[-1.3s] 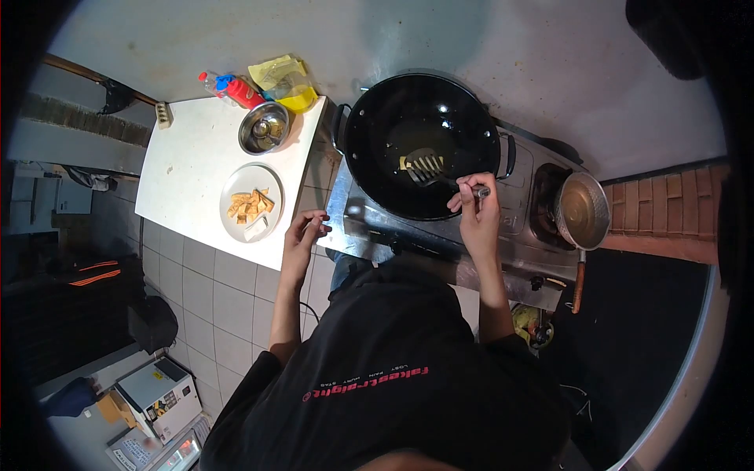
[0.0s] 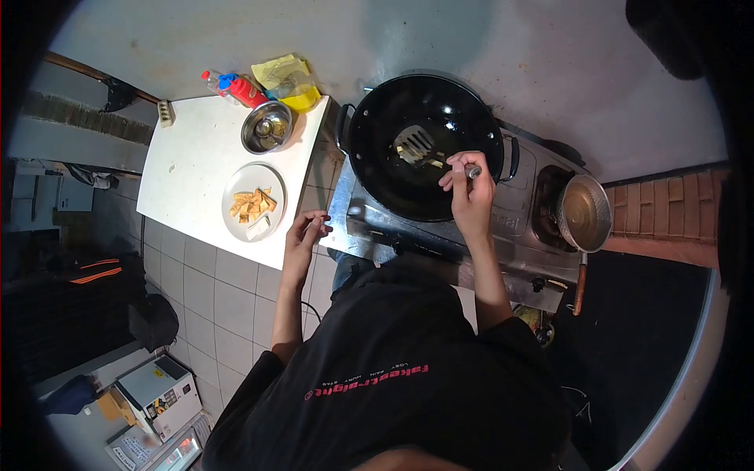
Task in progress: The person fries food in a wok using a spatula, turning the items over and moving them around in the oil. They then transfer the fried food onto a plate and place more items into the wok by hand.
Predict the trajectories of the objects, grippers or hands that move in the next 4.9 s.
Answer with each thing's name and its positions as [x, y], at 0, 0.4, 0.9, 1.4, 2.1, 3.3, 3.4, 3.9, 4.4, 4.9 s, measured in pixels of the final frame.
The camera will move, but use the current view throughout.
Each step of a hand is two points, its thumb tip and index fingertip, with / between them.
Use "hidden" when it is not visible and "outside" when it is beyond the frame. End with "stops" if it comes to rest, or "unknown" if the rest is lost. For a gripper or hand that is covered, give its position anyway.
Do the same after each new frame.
slotted metal spatula: [437, 160] [441, 164] [427, 153] [416, 144] [403, 127] [420, 130] [421, 129] [424, 126] [377, 110] [242, 135]
small fried food scrap: hidden hidden [396, 153] [382, 143] [372, 127] [373, 119] [373, 119] [374, 116] [313, 103] hidden
left hand: [319, 218]/[327, 216] [320, 217]/[328, 215] [317, 219]/[325, 216] [316, 219]/[325, 216] [314, 219]/[322, 215] [314, 217]/[321, 214] [313, 217]/[321, 214] [313, 216]/[322, 212] [300, 217]/[309, 214] [222, 225]/[230, 222]
right hand: [455, 163]/[457, 167] [457, 166]/[458, 170] [436, 153]/[440, 154] [428, 144]/[431, 147] [409, 126]/[416, 127] [453, 128]/[447, 130] [455, 129]/[449, 131] [467, 131]/[460, 132] [435, 119]/[427, 118] [251, 149]/[251, 146]

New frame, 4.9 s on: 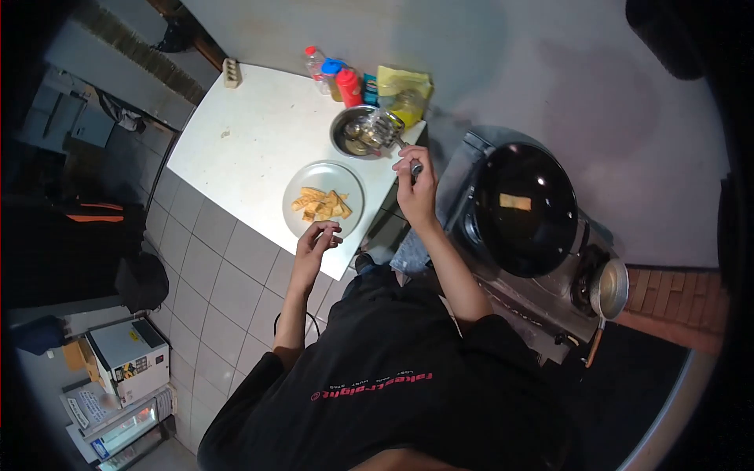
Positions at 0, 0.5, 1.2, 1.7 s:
slotted metal spatula: [397, 145] [354, 145] [465, 140] [572, 244]
left hand: [331, 229]/[338, 227] [261, 230]/[270, 229] [323, 194]/[331, 195] [421, 197]/[426, 199]
right hand: [402, 164]/[406, 162] [357, 168]/[352, 159] [475, 188]/[479, 185] [582, 241]/[581, 246]

